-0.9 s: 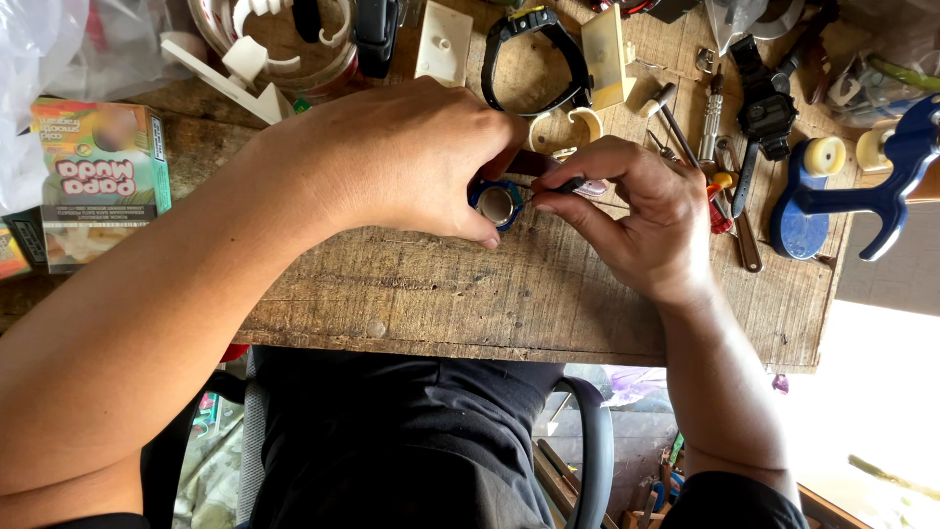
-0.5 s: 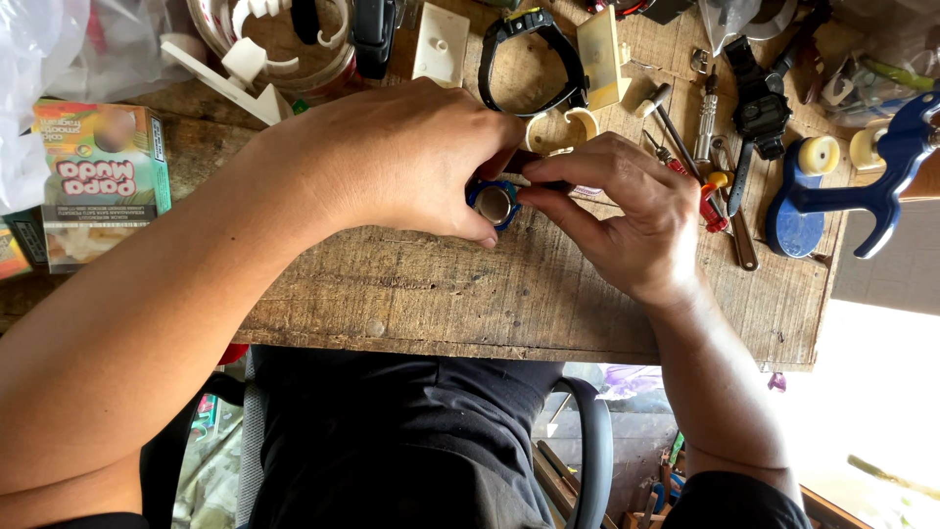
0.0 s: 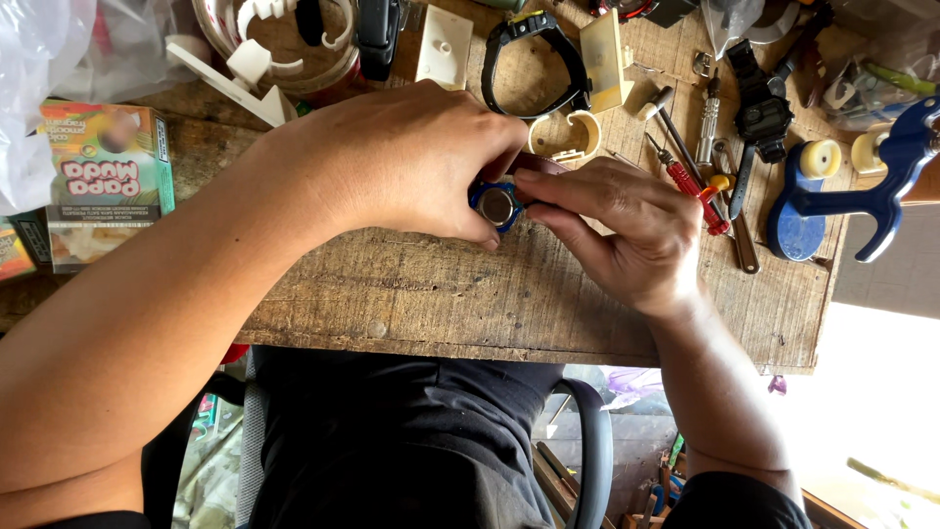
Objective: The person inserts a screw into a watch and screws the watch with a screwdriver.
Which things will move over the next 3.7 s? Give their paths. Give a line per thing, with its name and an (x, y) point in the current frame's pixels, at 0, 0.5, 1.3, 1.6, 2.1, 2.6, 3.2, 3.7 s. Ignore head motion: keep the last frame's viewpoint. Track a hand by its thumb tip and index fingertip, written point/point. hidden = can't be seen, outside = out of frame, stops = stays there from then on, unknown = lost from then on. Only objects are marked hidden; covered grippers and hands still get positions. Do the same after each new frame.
blue wristwatch with open back: (496, 204) (495, 205) (501, 203) (498, 204) (501, 202) (499, 204) (503, 203) (517, 170)
tiny metal screw: (521, 201) hidden hidden hidden hidden hidden hidden (571, 180)
left hand: (486, 249)/(489, 184) (486, 248)/(490, 185) (492, 244)/(493, 191) (487, 242)/(490, 191) (493, 241)/(496, 186) (492, 245)/(494, 194) (499, 254)/(501, 191) (501, 208)/(521, 146)
right hand: (529, 212)/(532, 182) (525, 209)/(526, 184) (524, 213)/(527, 165) (529, 206)/(525, 186) (562, 193)/(532, 165) (520, 206)/(521, 179) (526, 213)/(526, 184) (610, 172)/(589, 162)

